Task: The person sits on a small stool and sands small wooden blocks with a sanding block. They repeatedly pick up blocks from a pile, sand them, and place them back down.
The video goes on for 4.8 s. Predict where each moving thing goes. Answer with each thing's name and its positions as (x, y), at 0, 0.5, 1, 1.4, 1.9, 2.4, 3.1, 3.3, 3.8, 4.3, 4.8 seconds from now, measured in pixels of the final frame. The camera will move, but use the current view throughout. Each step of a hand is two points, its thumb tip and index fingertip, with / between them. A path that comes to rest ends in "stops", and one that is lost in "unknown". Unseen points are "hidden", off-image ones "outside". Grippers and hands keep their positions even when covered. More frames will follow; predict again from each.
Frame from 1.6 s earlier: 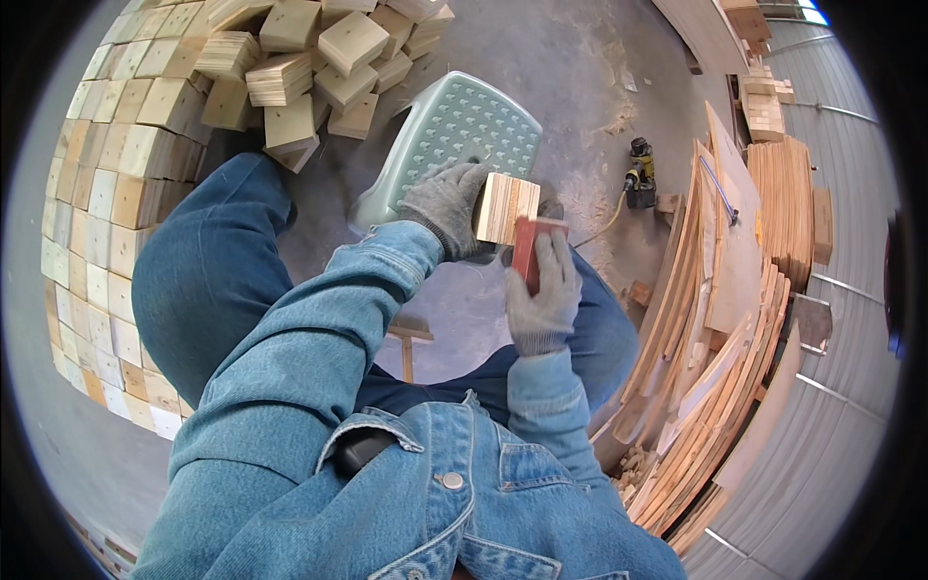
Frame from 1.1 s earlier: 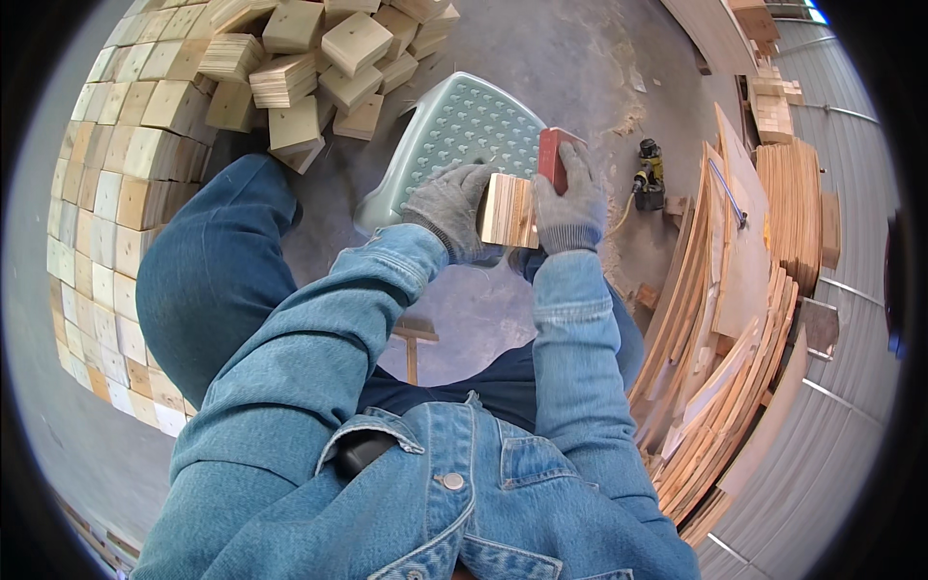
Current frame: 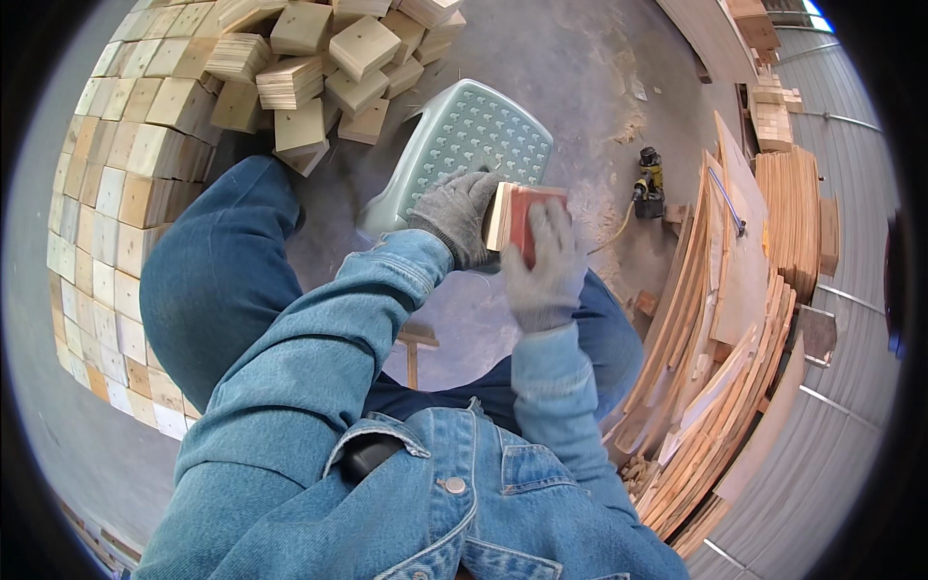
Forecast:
layered plywood block: (502, 217) (507, 219) (511, 216) (497, 209) (486, 204) (475, 217) (480, 222) (493, 227) (484, 229) (502, 226) (489, 230)
red sanding block: (535, 225) (550, 202) (552, 225) (538, 228) (537, 244) (537, 279) (542, 181) (520, 269) (523, 173) (507, 287) (531, 222)
left hand: (503, 253)/(496, 178) (503, 255)/(496, 177) (498, 256)/(489, 168) (481, 274)/(473, 192) (463, 247)/(454, 193) (474, 257)/(451, 171) (480, 263)/(480, 202) (493, 259)/(481, 195) (483, 255)/(476, 186) (488, 251)/(477, 194) (485, 260)/(476, 191)
right hand: (513, 248)/(539, 206) (533, 225)/(558, 186) (543, 228)/(560, 194) (534, 231)/(545, 196) (528, 251)/(548, 214) (524, 287)/(551, 253) (520, 199)/(543, 167) (499, 290)/(524, 253) (503, 193)/(523, 161) (486, 316)/(503, 280) (506, 242)/(527, 207)

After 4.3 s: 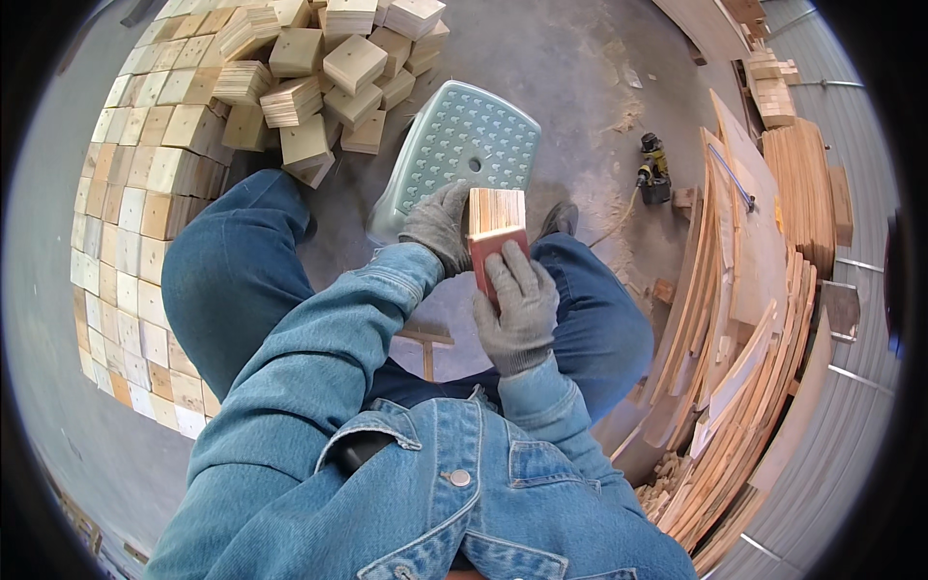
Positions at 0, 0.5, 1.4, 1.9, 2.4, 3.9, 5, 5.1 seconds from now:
red sanding block: (500, 265) (518, 202) (528, 247) (533, 158) (532, 275) (542, 279) (528, 211) (531, 160)
left hand: (485, 238)/(469, 185) (483, 248)/(468, 182) (490, 255)/(468, 182) (492, 253)/(471, 181) (494, 256)/(473, 181) (496, 250)/(479, 187) stops
right hand: (483, 296)/(494, 257) (496, 223)/(513, 188) (508, 270)/(526, 234) (518, 178)/(534, 146) (510, 301)/(532, 263) (543, 270)/(552, 247) (510, 233)/(524, 195) (515, 185)/(530, 152)

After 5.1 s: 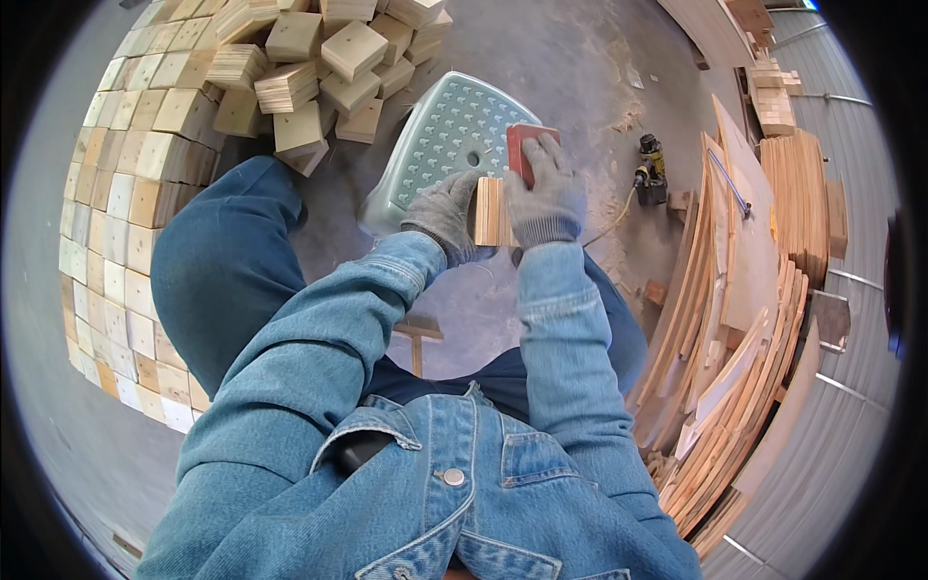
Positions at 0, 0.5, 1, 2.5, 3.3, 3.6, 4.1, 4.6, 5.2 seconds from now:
layered plywood block: (493, 212) (507, 212) (485, 214) (494, 210) (489, 181) (491, 183) (479, 184) (505, 183) (484, 188)
red sanding block: (529, 157) (511, 275) (515, 156) (537, 231) (534, 227) (553, 228) (518, 166) (507, 240) (512, 153)
left hand: (492, 245)/(478, 171) (494, 244)/(480, 174) (492, 241)/(479, 172) (475, 256)/(459, 179) (464, 245)/(455, 176) (475, 230)/(455, 144) (495, 218)/(479, 151) stops
right hand: (511, 182)/(528, 149) (487, 301)/(505, 263) (494, 183)/(510, 148) (526, 233)/(542, 205) (522, 231)/(542, 202) (533, 236)/(560, 207) (501, 184)/(516, 154) (487, 265)/(506, 227) (491, 175)/(509, 139)

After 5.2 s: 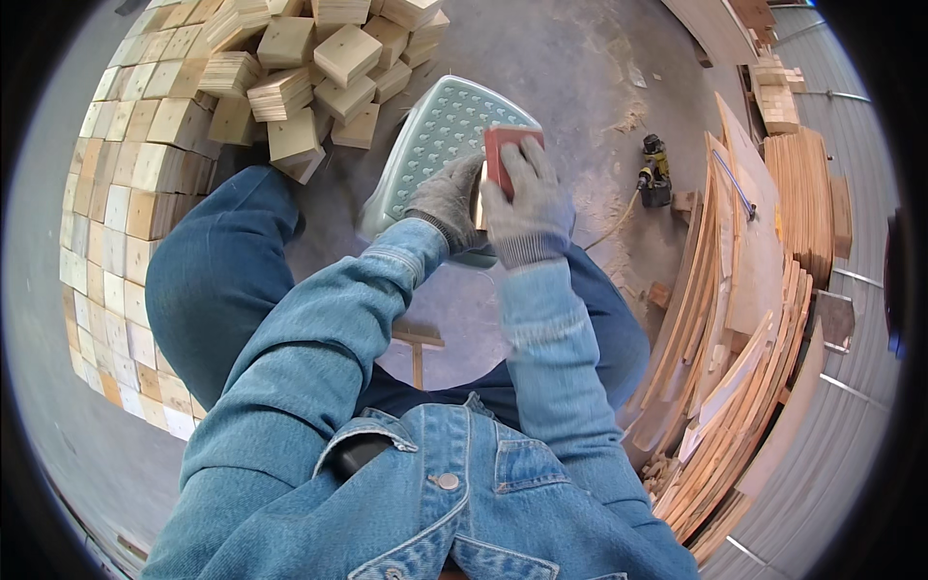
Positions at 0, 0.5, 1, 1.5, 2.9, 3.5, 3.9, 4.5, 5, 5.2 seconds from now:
layered plywood block: (484, 197) (502, 185) (501, 186) (495, 184) (499, 185) (486, 209) (505, 206) (495, 211) (499, 210) (504, 212)
red sanding block: (512, 162) (508, 243) (534, 214) (531, 210) (528, 215) (518, 160) (517, 254) (536, 169) (530, 229) (546, 171)
left hand: (497, 228)/(482, 154) (501, 219)/(480, 151) (487, 224)/(471, 145) (478, 174)/(467, 174) (503, 214)/(489, 152) (494, 251)/(486, 173) (498, 249)/(487, 171) (498, 246)/(487, 182) (500, 247)/(488, 173) (502, 257)/(487, 173)
right hand: (490, 186)/(509, 148) (500, 276)/(503, 242) (517, 237)/(536, 206) (511, 230)/(529, 199) (505, 238)/(526, 204) (506, 185)/(521, 154) (495, 272)/(516, 237) (514, 194)/(534, 163) (514, 250)/(532, 217) (528, 194)/(549, 165)

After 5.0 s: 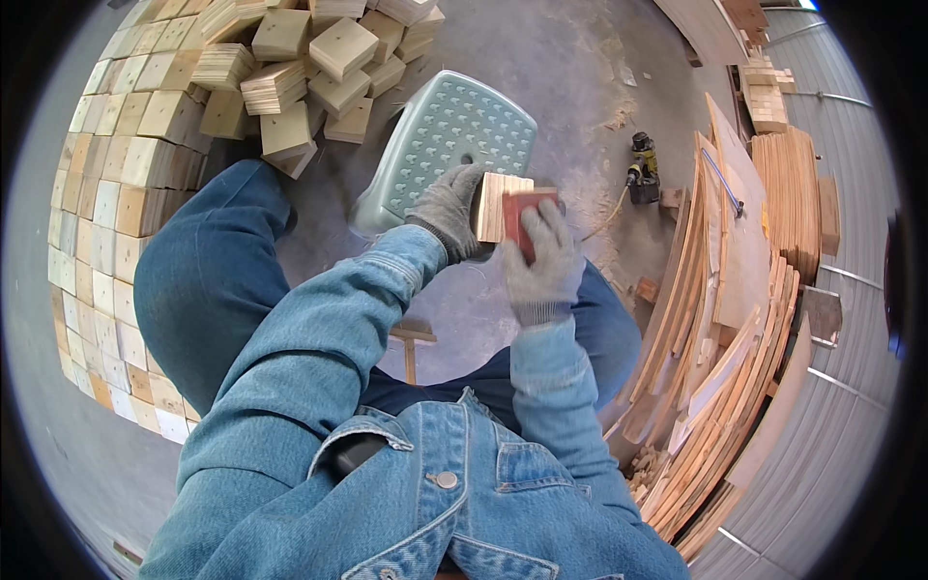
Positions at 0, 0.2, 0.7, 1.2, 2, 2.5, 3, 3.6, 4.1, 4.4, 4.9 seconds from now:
red sanding block: (531, 225) (547, 169) (530, 262) (542, 219) (547, 217) (544, 244) (544, 254) (525, 298) (489, 295) (478, 304) (538, 298)
left hand: (498, 243)/(488, 169) (501, 253)/(487, 170) (498, 245)/(488, 170) (495, 241)/(490, 171) (497, 244)/(489, 170) (503, 242)/(495, 171) (499, 240)/(494, 175) (468, 239)/(474, 162) (455, 272)/(458, 239) (449, 271)/(454, 256) (424, 233)/(426, 200)
right hand: (514, 246)/(533, 213) (529, 190)/(550, 162) (511, 282)/(530, 251) (531, 225)/(555, 195) (547, 212)/(555, 191) (551, 240)/(554, 217) (540, 251)/(554, 226) (517, 301)/(541, 263) (476, 310)/(496, 268) (467, 315)/(493, 262) (536, 299)/(548, 255)

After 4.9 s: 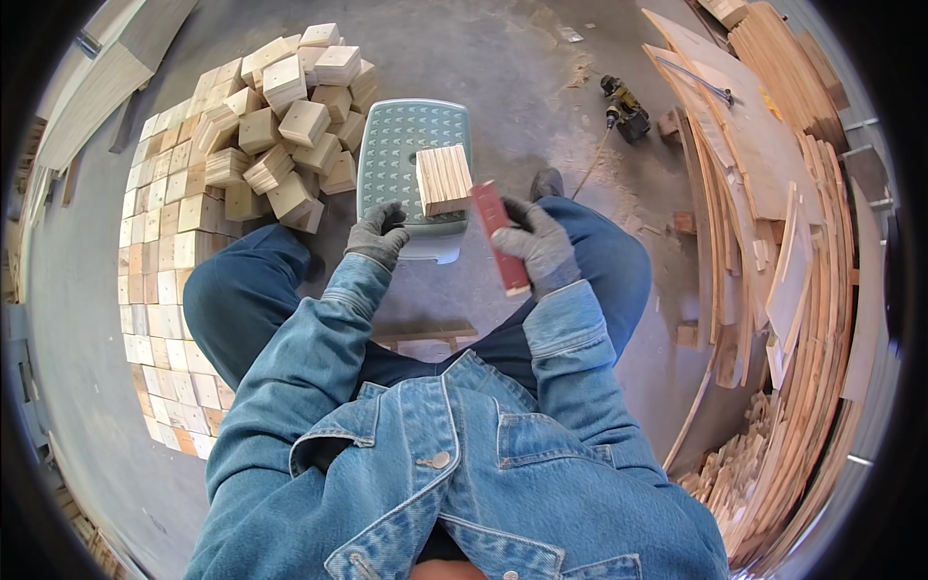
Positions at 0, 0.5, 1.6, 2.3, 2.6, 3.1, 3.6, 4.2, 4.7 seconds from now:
red sanding block: (499, 238) (511, 186) (495, 197) stops
left hand: (405, 231)/(399, 206) (417, 220)/(402, 192) (440, 220)/(406, 170) (441, 210)/(418, 172) (439, 209)/(415, 170) (432, 207)/(416, 172) (432, 206)/(416, 173) (425, 201)/(417, 175) (422, 195)/(421, 182)
right hand: (489, 236)/(497, 200) (503, 189)/(523, 155) (482, 203)/(500, 168) stops

